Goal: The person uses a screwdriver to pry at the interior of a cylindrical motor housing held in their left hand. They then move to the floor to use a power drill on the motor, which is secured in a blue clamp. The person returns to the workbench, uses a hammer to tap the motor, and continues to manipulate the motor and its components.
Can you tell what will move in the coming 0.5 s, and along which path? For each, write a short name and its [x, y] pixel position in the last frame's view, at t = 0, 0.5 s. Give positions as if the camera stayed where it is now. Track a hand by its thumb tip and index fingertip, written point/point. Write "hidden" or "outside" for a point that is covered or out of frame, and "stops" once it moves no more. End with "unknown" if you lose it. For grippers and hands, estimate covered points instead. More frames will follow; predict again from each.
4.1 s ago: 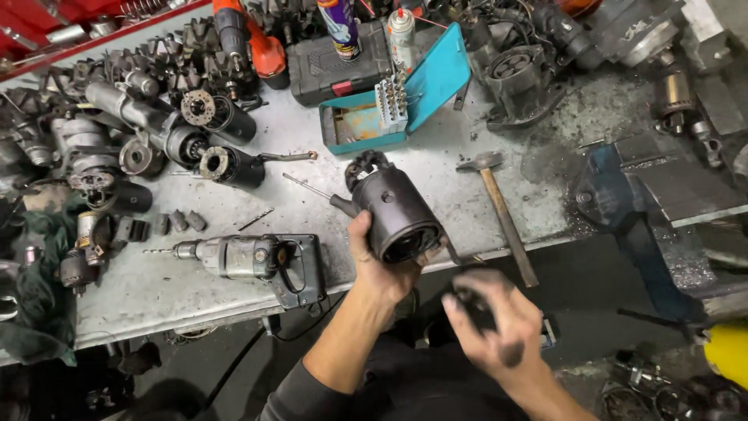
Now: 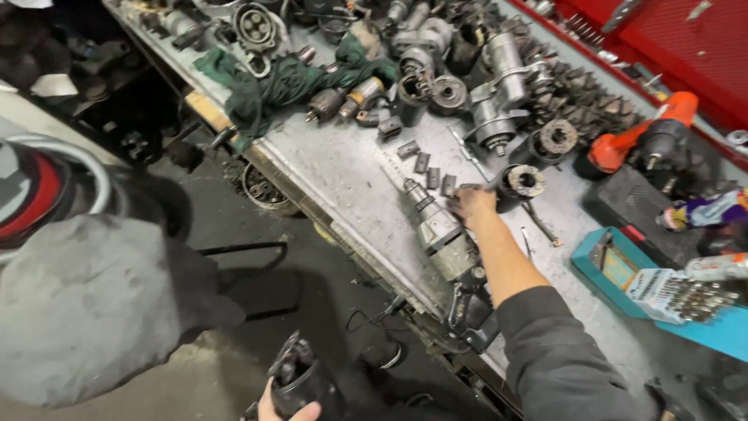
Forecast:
right hand: [457, 189]/[459, 188] [539, 304]/[542, 297]

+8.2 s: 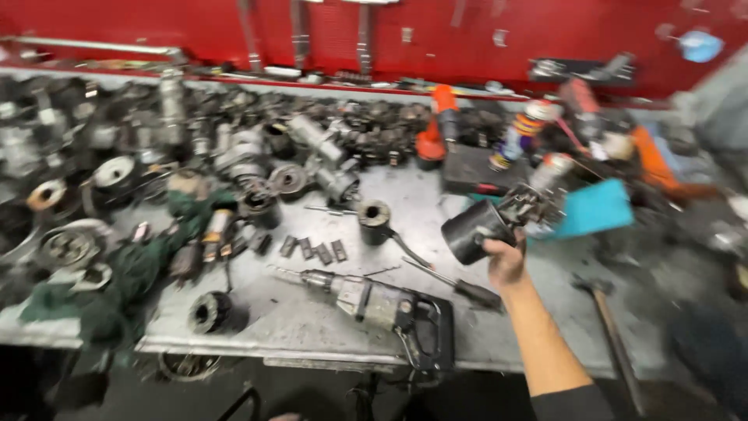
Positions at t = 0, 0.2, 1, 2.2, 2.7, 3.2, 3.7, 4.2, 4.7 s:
black cylindrical motor housing with brush plate: [482, 229] [514, 310] outside outside outside outside outside outside outside
right hand: [489, 248]/[493, 216] [539, 331]/[507, 280] outside outside outside outside outside outside outside

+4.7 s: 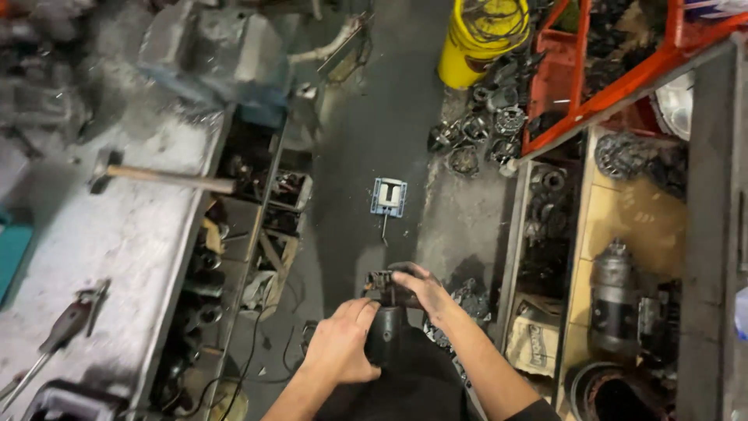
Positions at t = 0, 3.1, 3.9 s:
black cylindrical motor housing with brush plate: [386, 330] [399, 198] [398, 200]
left hand: [373, 365]/[373, 304] [393, 213]/[395, 184] [405, 202]/[391, 196]
right hand: [398, 275]/[392, 272] [384, 278]/[380, 274] [385, 253]/[389, 256]

